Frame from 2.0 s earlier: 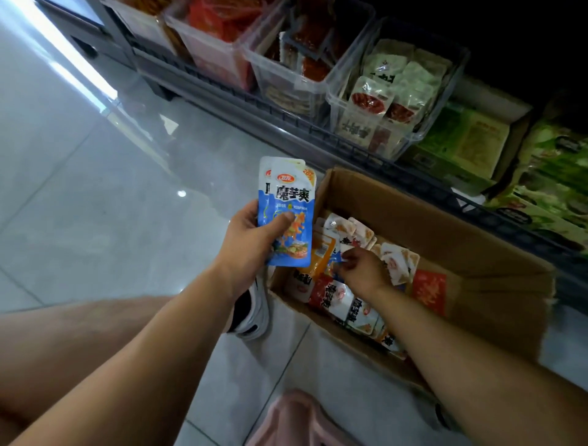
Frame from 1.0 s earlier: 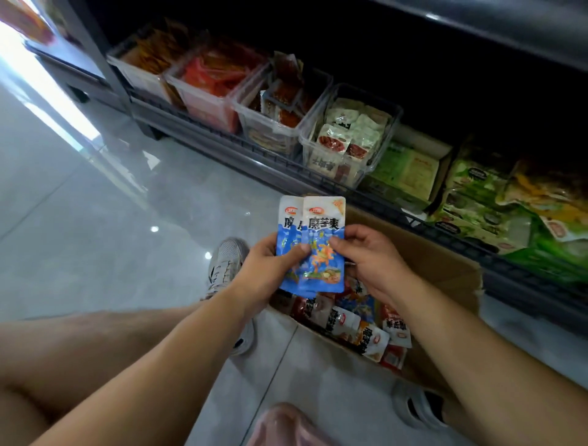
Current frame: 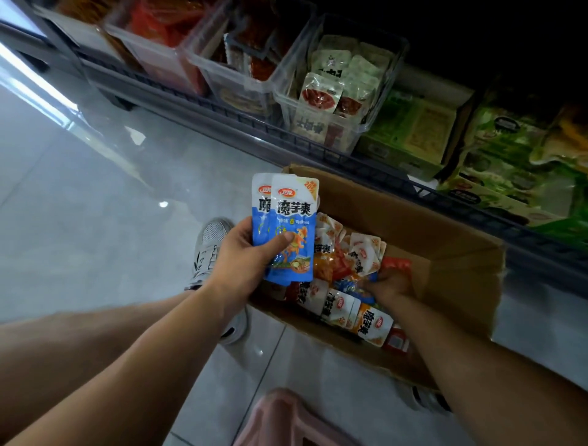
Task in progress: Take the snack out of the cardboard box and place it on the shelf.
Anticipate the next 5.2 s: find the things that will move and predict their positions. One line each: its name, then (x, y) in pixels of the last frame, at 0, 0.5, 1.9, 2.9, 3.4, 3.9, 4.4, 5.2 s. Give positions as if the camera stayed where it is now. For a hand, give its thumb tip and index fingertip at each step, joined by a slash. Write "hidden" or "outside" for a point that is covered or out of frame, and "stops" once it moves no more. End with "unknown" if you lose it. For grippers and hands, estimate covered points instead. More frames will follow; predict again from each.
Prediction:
stack of blue snack packets: (281, 227) (283, 226) (270, 222) (267, 223) (266, 217) (275, 228) (297, 236) (281, 212)
blue snack packet: (356, 287) (388, 268) (290, 218) hidden hidden hidden hidden hidden
blue snack packet: hidden (351, 289) (349, 280) (303, 218) (278, 213) (283, 220) (305, 233) (284, 213)
left hand: (290, 236)/(284, 222) (292, 234)/(287, 220) (274, 232)/(269, 220) (276, 234)/(275, 220) (268, 234)/(262, 218) (272, 238)/(261, 219) (291, 252)/(281, 221) (287, 233)/(272, 193)
right hand: (356, 282)/(368, 285) (396, 265)/(396, 263) (345, 282)/(354, 280) (305, 232)/(318, 232) (337, 229)/(334, 228) (366, 215)/(319, 219) (285, 230)/(288, 213) (290, 209)/(283, 192)

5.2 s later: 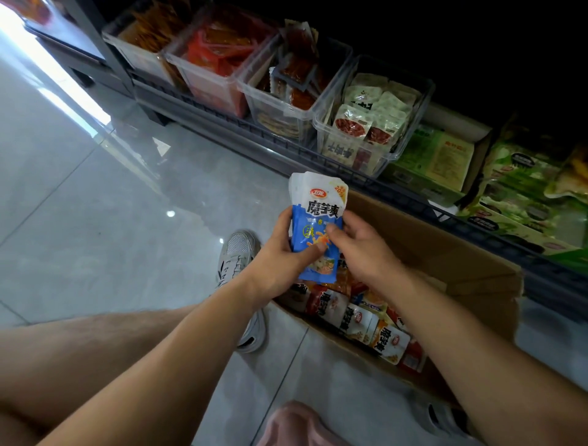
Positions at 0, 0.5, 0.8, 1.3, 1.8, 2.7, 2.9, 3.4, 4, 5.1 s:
stack of blue snack packets: (317, 227) (316, 228) (312, 227) (307, 228) (309, 228) (402, 249) (446, 249) outside hidden hidden
blue snack packet: hidden hidden hidden hidden hidden (431, 260) (453, 252) outside hidden hidden
left hand: (323, 247)/(309, 210) (327, 251)/(312, 217) (319, 244)/(307, 211) (310, 245)/(297, 213) (312, 245)/(300, 215) (410, 255)/(402, 225) (459, 276)/(439, 224) outside unknown
right hand: (325, 225)/(319, 209) (326, 226)/(330, 215) (341, 213)/(331, 221) (360, 288)/(365, 285) (376, 277)/(375, 283) (458, 223)/(469, 219) (489, 208)/(506, 215) outside unknown

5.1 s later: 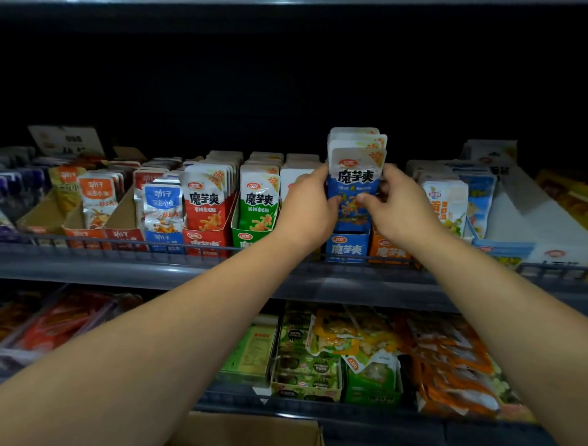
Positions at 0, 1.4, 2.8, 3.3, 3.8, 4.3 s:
stack of blue snack packets: (355, 184) (348, 202) hidden hidden hidden hidden
blue snack packet: (355, 189) (349, 204) hidden hidden hidden hidden
left hand: (339, 194)/(336, 171) (332, 224)/(314, 202) outside/(131, 438) outside outside outside
right hand: (359, 191)/(364, 169) (347, 223)/(375, 167) outside outside/(177, 439) outside outside

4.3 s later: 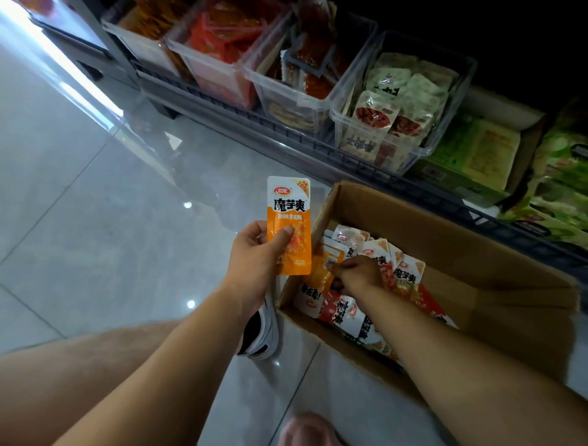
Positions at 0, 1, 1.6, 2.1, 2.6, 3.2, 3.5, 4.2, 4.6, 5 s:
orange snack packet: (288, 225) (318, 254) (277, 235) (283, 234) (290, 231) (326, 243) (340, 249) (299, 236) (297, 224) (325, 221)
orange snack packet: (325, 266) (376, 249) (279, 238) (285, 237) (292, 234) (327, 244) (344, 249) hidden hidden hidden
orange snack packet: hidden hidden (326, 264) (326, 262) (388, 261) (399, 272) (384, 260) (302, 241) (300, 228) (330, 227)
left hand: (288, 226)/(286, 228) (318, 255)/(313, 244) (282, 239)/(267, 225) (286, 235)/(272, 222) (297, 233)/(282, 218) (331, 246)/(318, 227) (347, 252)/(344, 238) (301, 242)/(288, 224) (298, 232)/(283, 213) (330, 230)/(312, 209)
right hand: (326, 266)/(337, 269) (380, 271)/(377, 257) (349, 271)/(349, 266) (333, 262)/(337, 262) (393, 235)/(387, 233) (412, 252)/(398, 244) (391, 237)/(392, 238) (407, 289)/(400, 284) (376, 302)/(380, 298) (425, 329)/(418, 323)

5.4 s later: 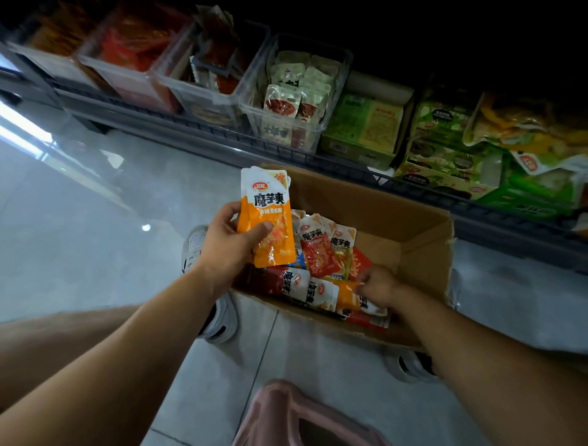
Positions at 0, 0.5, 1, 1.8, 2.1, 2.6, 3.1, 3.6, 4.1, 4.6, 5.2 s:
orange snack packet: (267, 217) (293, 218) (361, 205) outside hidden hidden hidden hidden outside outside outside
orange snack packet: (269, 218) (296, 222) hidden hidden hidden hidden hidden hidden hidden hidden hidden
orange snack packet: (358, 298) (361, 259) (384, 222) outside hidden hidden hidden hidden outside outside outside
left hand: (268, 220)/(253, 203) (296, 225)/(286, 206) (368, 212)/(356, 185) unknown
right hand: (353, 288)/(354, 286) (380, 240)/(368, 215) (395, 166)/(421, 151) unknown

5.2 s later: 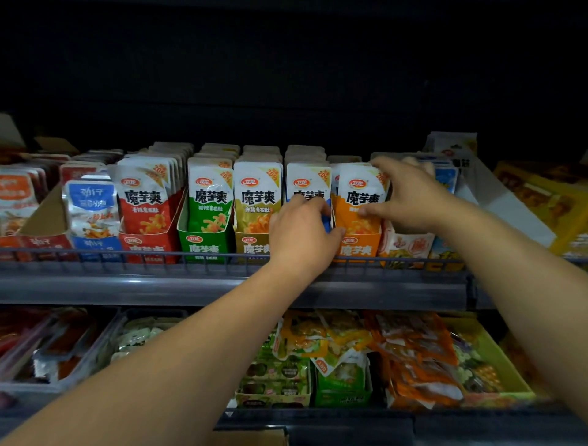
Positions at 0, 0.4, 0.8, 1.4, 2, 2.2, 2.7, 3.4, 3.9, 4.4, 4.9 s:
left hand: (345, 220)/(329, 207) (343, 217)/(329, 205) (344, 217)/(328, 202) (338, 216)/(328, 210) (238, 275)/(230, 275) (156, 364)/(149, 359) outside outside outside outside outside
right hand: (358, 211)/(368, 157) (363, 213)/(365, 161) (354, 202)/(357, 152) (361, 203)/(368, 157) (282, 314)/(284, 297) (218, 410)/(221, 386) outside outside outside outside outside

